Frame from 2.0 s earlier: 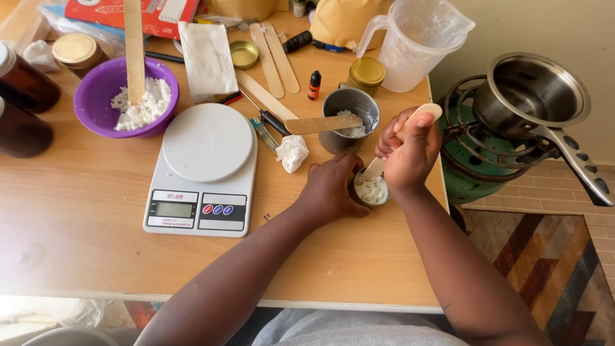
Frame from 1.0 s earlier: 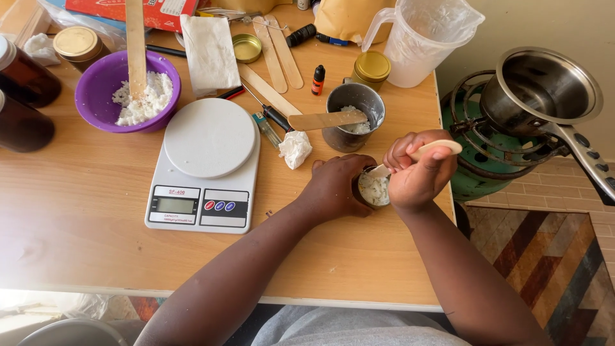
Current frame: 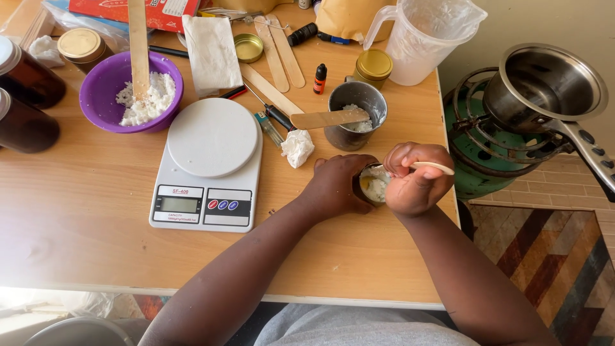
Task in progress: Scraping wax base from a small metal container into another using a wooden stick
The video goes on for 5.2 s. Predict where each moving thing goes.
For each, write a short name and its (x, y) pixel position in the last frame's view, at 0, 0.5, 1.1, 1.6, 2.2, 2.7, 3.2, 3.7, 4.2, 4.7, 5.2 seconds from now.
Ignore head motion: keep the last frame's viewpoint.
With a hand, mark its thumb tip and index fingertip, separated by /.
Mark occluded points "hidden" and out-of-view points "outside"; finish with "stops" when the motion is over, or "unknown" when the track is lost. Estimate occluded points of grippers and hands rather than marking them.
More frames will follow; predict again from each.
pale wide wooden stick: (411, 166) (405, 156) (438, 150) (416, 160) (416, 146) (424, 164) (421, 148) (415, 155) (431, 157) (421, 155) (408, 144)
right hand: (437, 167)/(405, 164) (436, 144)/(403, 147) (485, 136)/(443, 139) (449, 159)/(414, 155) (449, 128)/(410, 139) (451, 167)/(416, 160) (450, 141)/(416, 141) (447, 148)/(406, 159) (467, 154)/(432, 151) (449, 158)/(414, 154) (435, 132)/(401, 136)

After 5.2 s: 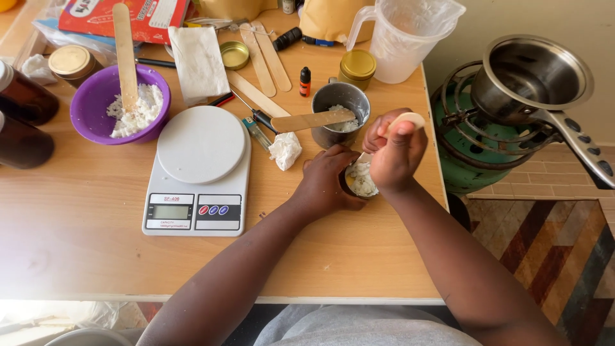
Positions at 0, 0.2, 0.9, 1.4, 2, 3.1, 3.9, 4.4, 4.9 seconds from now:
pale wide wooden stick: (387, 140) (392, 150) (409, 161) (390, 140) (392, 175) (390, 156) (381, 165) (406, 161) (389, 155)
left hand: (363, 206)/(361, 158) (362, 206)/(360, 159) (362, 200)/(359, 157) (359, 199)/(360, 154) (361, 202)/(359, 158) (358, 199)/(358, 151) (356, 202)/(362, 160) (363, 203)/(349, 157) (356, 205)/(366, 165)
right hand: (411, 127)/(381, 133) (409, 142)/(377, 147) (450, 166)/(405, 162) (416, 135)/(382, 143) (405, 193)/(381, 181) (416, 156)/(382, 164) (407, 178)/(371, 173) (450, 164)/(398, 163) (422, 156)/(381, 164)

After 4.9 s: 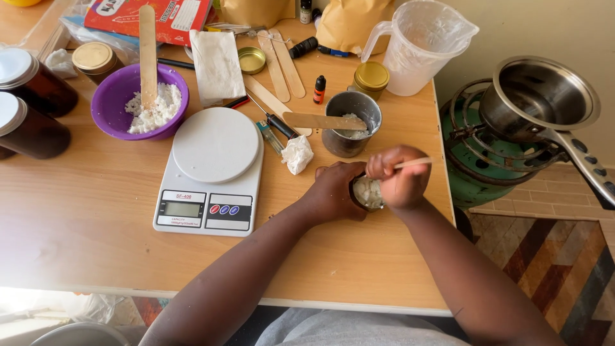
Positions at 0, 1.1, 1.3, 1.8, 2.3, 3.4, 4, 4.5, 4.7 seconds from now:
small round gold metal tin: (368, 192) (375, 159) (371, 119) (358, 104) (360, 96) (378, 93) (374, 91) (385, 91) (383, 96)
pale wide wooden stick: (398, 166) (467, 161) (467, 142) (432, 126) (435, 129) (426, 120) (422, 137) (433, 122) (433, 135)
left hand: (362, 214)/(372, 176) (386, 184)/(375, 125) (346, 135)/(379, 95) (343, 105)/(360, 96) (334, 103)/(367, 87) (368, 94)/(403, 80) (364, 97)/(398, 77) (371, 100)/(408, 77) (369, 105)/(407, 87)
right hand: (430, 170)/(388, 175) (501, 151)/(462, 156) (486, 138)/(460, 137) (445, 129)/(438, 127) (452, 136)/(445, 132) (452, 114)/(428, 109) (423, 144)/(418, 143) (444, 129)/(440, 125) (437, 139)/(431, 137)

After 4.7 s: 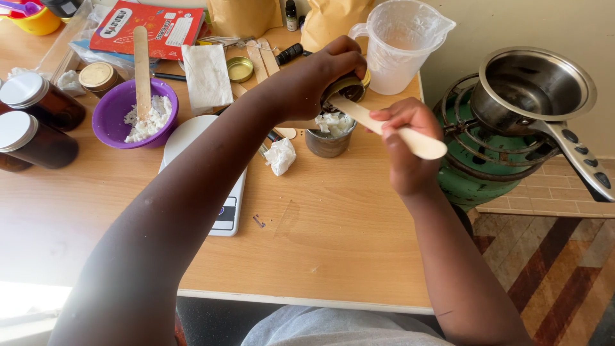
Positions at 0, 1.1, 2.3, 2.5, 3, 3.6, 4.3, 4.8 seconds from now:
small round gold metal tin: (343, 91) (338, 84) (337, 90) (339, 84) (346, 81) (324, 68) (314, 82) (323, 113)
pale wide wooden stick: (387, 126) (398, 116) (387, 117) (388, 129) (396, 111) (369, 135) (386, 129) (396, 128)
left hand: (333, 100)/(363, 81) (326, 86)/(358, 65) (337, 109)/(355, 72) (319, 93)/(358, 69) (335, 82)/(367, 62) (313, 87)/(331, 50) (325, 93)/(304, 92) (305, 145)/(330, 85)
right hand: (389, 129)/(387, 128) (405, 113)/(389, 112) (400, 120)/(385, 120) (394, 129)/(383, 133) (420, 105)/(400, 103) (364, 148)/(359, 144) (389, 141)/(386, 139) (397, 114)/(394, 115)

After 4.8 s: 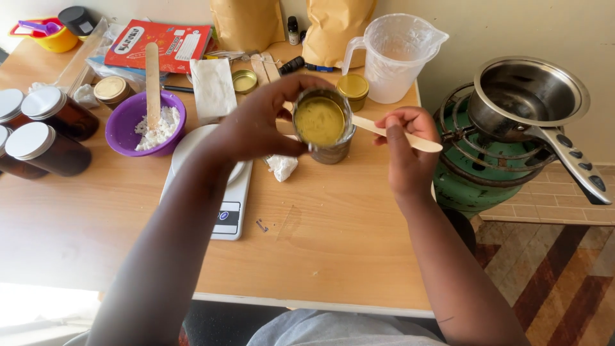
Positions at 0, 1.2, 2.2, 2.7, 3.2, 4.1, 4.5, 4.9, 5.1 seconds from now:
small round gold metal tin: (322, 119) (340, 88) (328, 89) (352, 195) stops
pale wide wooden stick: (392, 133) (391, 121) (376, 136) (388, 124) (384, 119) (383, 119) (382, 130) (397, 129) (400, 128)
tan wide wooden stick: (303, 128) (303, 128) (303, 128) (303, 128) (295, 105) (261, 105) (275, 110) (300, 124) (301, 125)
left hand: (305, 149)/(328, 93) (325, 88)/(350, 70) (325, 116)/(331, 85) (345, 213)/(334, 164) (293, 104)/(304, 122) (260, 122)/(283, 116) (279, 132)/(300, 132) (306, 143)/(318, 141) (311, 143)/(322, 141)
right hand: (393, 120)/(390, 121) (411, 109)/(396, 117) (369, 128)/(373, 127) (400, 113)/(413, 102) (389, 120)/(402, 102) (391, 115)/(385, 118) (404, 117)/(392, 135) (426, 119)/(418, 131) (429, 119)/(423, 131)

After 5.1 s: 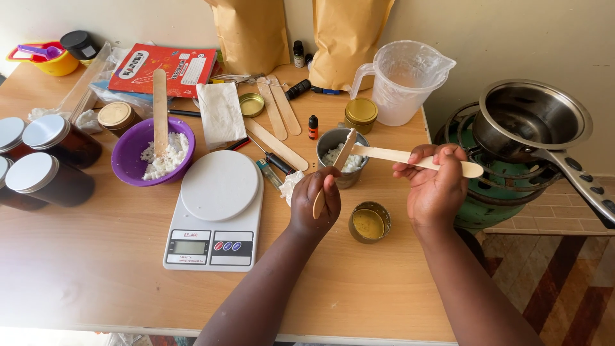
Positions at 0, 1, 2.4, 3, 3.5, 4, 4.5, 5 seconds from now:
pale wide wooden stick: (416, 160) (415, 162) (396, 162) (345, 188) (344, 188) (341, 194) (346, 191) (349, 189)
tan wide wooden stick: (334, 174) (335, 178) (288, 164) (273, 166) (274, 167) (272, 167) (275, 163) (273, 162)
left hand: (329, 178)/(339, 174) (341, 184)/(346, 180) (288, 143)/(292, 155) (267, 147)/(291, 146) (266, 148)/(293, 148) (269, 147)/(294, 148) (260, 147)/(287, 147) (253, 148)/(281, 146)
right hand: (446, 151)/(440, 162) (448, 153)/(441, 166) (396, 160)/(391, 160) (346, 203)/(327, 189) (346, 203)/(325, 190) (341, 211)/(323, 196) (346, 205)/(328, 191) (350, 202)/(333, 188)

